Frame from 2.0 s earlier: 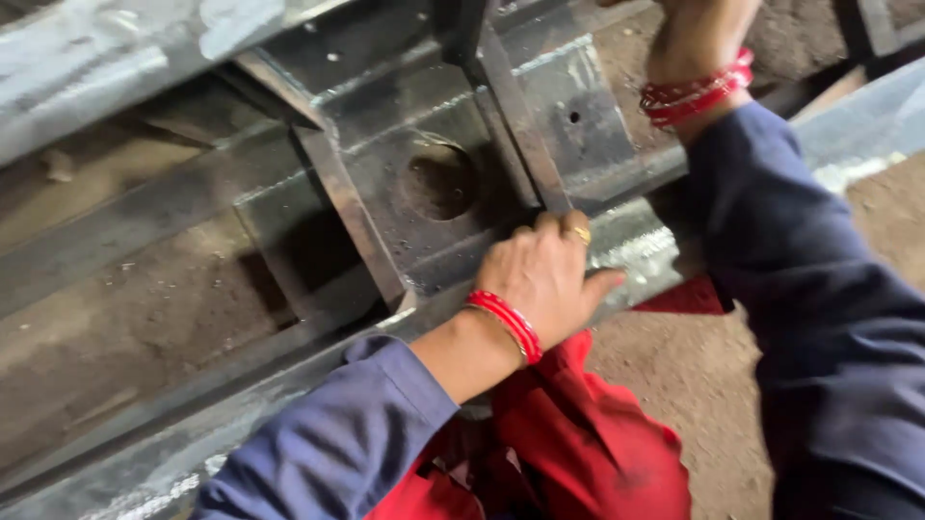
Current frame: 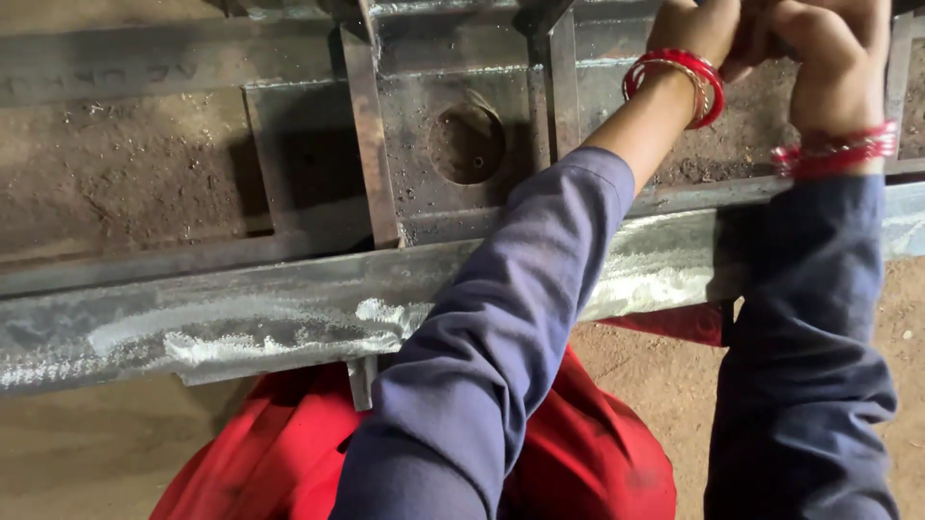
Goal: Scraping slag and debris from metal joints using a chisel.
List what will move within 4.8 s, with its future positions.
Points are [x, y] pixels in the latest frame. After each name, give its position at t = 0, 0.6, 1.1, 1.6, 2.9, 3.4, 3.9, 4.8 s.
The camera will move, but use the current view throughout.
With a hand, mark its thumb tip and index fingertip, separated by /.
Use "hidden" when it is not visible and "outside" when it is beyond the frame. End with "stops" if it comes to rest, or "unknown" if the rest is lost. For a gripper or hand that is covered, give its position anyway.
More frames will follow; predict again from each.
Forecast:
left hand: outside/[758, 24] outside/[763, 37] outside/[747, 51] outside/[763, 44] outside/[867, 16] outside outside unknown
right hand: [877, 14]/[850, 23] [792, 27]/[766, 34] [853, 41]/[802, 51] [861, 57]/[798, 62] outside/[875, 40] unknown

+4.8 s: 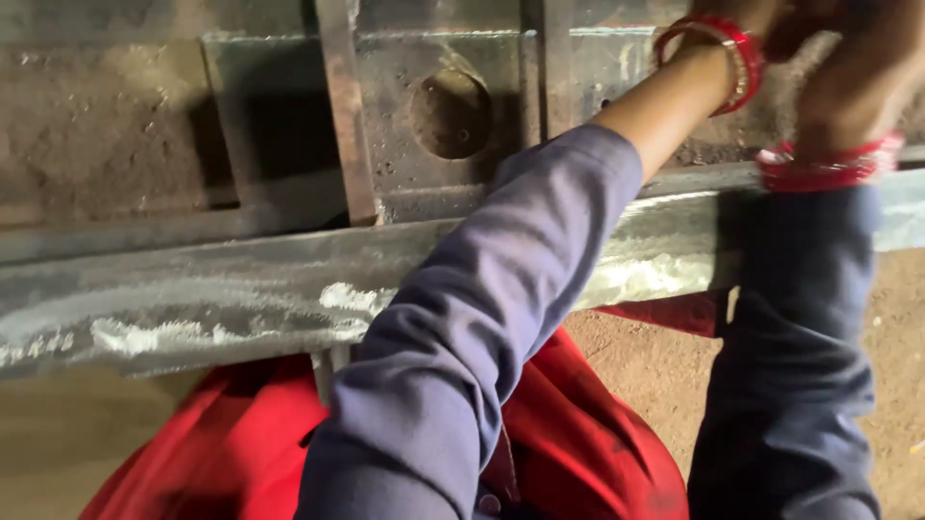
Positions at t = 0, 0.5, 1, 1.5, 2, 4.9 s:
right hand: outside/[878, 31] outside/[860, 27] outside/[840, 19] [912, 18]/[833, 24] outside [846, 37]/[814, 59]

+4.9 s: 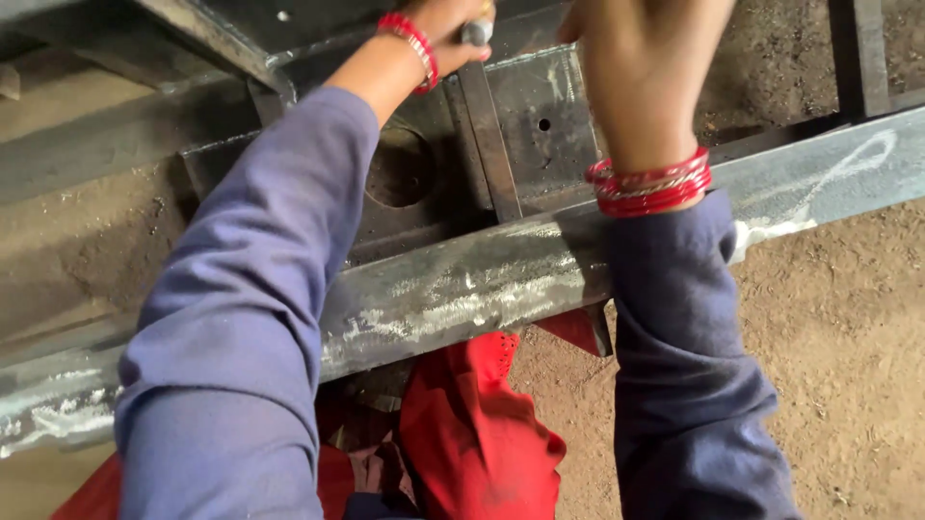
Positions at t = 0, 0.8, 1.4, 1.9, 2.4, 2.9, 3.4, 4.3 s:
blue steel chisel: [478, 26] [458, 50] [464, 59] [471, 70] [468, 61] [465, 75] [460, 109] [473, 132]
left hand: [487, 50]/[478, 28] [489, 83]/[463, 72] [490, 111]/[480, 87] [499, 110]/[481, 93] [490, 102]/[473, 92] [484, 121]/[476, 108] [478, 159]/[470, 148] [495, 175]/[475, 158]
right hand: outside [421, 336]/[405, 272] [425, 343]/[410, 284] [419, 330]/[415, 277] [418, 329]/[417, 277] [422, 330]/[424, 281] [421, 341]/[424, 290] [430, 352]/[433, 300]

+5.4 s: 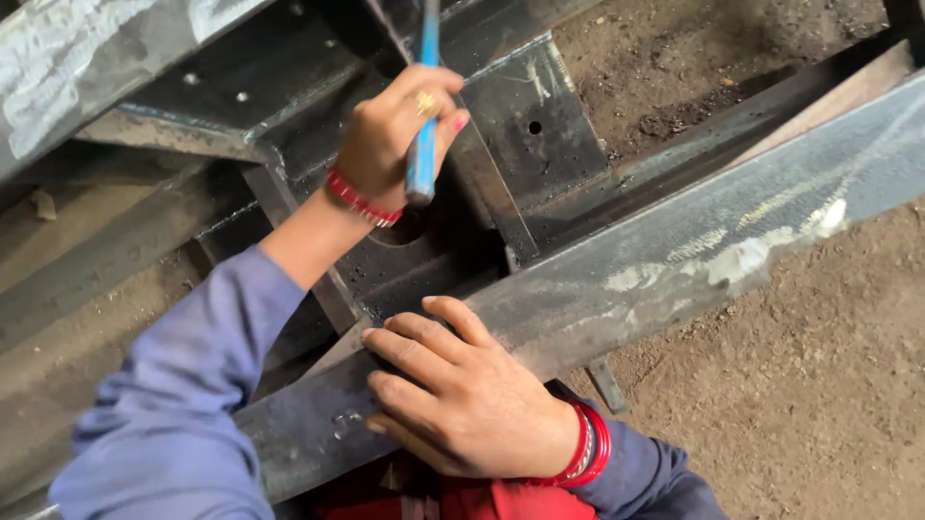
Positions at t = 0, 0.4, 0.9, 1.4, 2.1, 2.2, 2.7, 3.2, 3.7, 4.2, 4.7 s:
blue steel chisel: [426, 90] [412, 71] [433, 85] [421, 91] [431, 48] [430, 51] [454, 90] [442, 106] [449, 129] [442, 118] [435, 116]
left hand: [458, 115]/[446, 114] [447, 85]/[430, 92] [462, 116]/[444, 113] [464, 117]/[439, 114] [467, 62]/[451, 54] [459, 60]/[444, 55] [481, 108]/[471, 97] [454, 134]/[452, 128] [452, 159]/[449, 160] [430, 163]/[429, 163] [426, 165]/[419, 162]
right hand: [375, 427]/[379, 384] [378, 421]/[387, 381] [380, 420]/[391, 379] [381, 428]/[399, 388] [383, 422]/[400, 385] [381, 425]/[400, 388] [384, 420]/[404, 385] [385, 425]/[404, 387] [390, 421]/[405, 383] stops

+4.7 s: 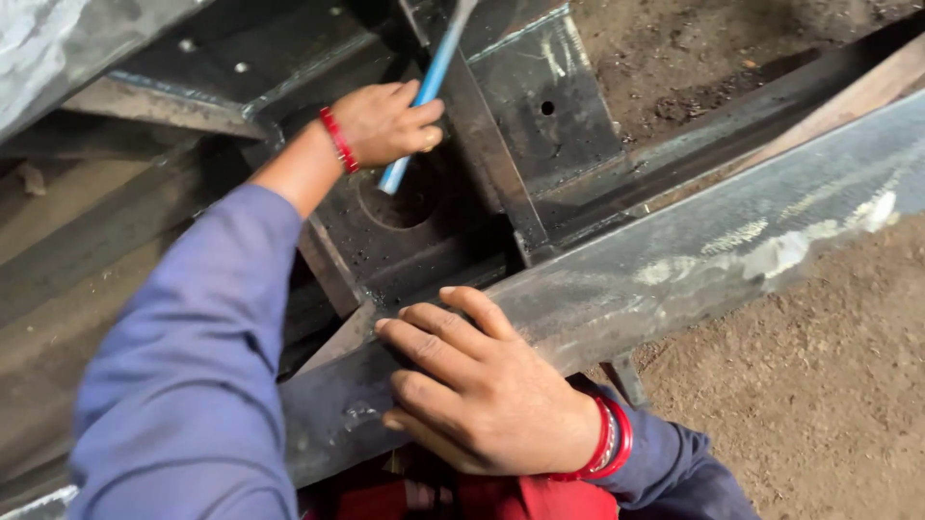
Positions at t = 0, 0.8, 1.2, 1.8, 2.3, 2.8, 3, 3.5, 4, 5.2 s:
blue steel chisel: [431, 87] [404, 110] [459, 71] [450, 94] [462, 92] [465, 76] [444, 99] [456, 71] [436, 93] [480, 76]
left hand: [421, 140]/[414, 137] [396, 153]/[385, 152] [447, 113]/[442, 116] [446, 134]/[442, 138] [463, 133]/[454, 137] [450, 111]/[447, 113] [438, 130]/[432, 133] [436, 124]/[431, 121] [420, 141]/[411, 135] [465, 132]/[460, 127]
right hand: [392, 421]/[408, 384] [395, 411]/[413, 374] [392, 418]/[410, 383] [399, 405]/[412, 371] [402, 398]/[418, 367] [398, 416]/[412, 380] [399, 415]/[415, 379] [402, 408]/[419, 378] [396, 412]/[413, 376] [399, 414]/[422, 377]

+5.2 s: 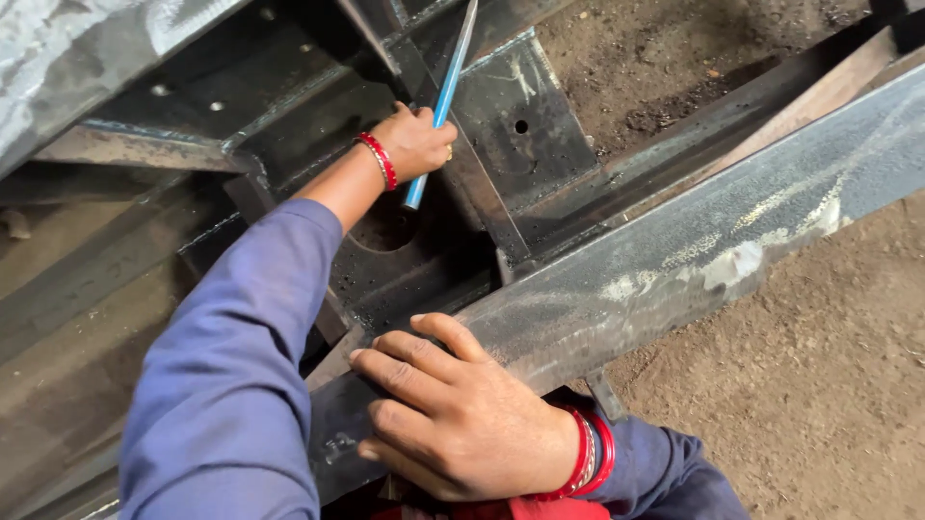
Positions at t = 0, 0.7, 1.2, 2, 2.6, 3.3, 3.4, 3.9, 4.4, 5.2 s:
blue steel chisel: [445, 98] [466, 66] [469, 74] [460, 87] [421, 138] [444, 127] [463, 154] [444, 126] [457, 137] [444, 115]
left hand: [435, 153]/[430, 148] [458, 111]/[455, 107] [453, 122]/[447, 120] [439, 135]/[436, 135] [431, 211]/[422, 184] [509, 194]/[469, 172] [516, 211]/[481, 187] [503, 190]/[477, 166] [495, 205]/[479, 186] [466, 183]/[473, 156]
right hand: [365, 451]/[386, 411] [370, 448]/[391, 408] [366, 457]/[392, 414] [371, 449]/[396, 409] [370, 440]/[393, 402] [359, 456]/[379, 416] [357, 459]/[376, 417] [359, 464]/[377, 420] [356, 468]/[377, 418] [361, 460]/[384, 415]

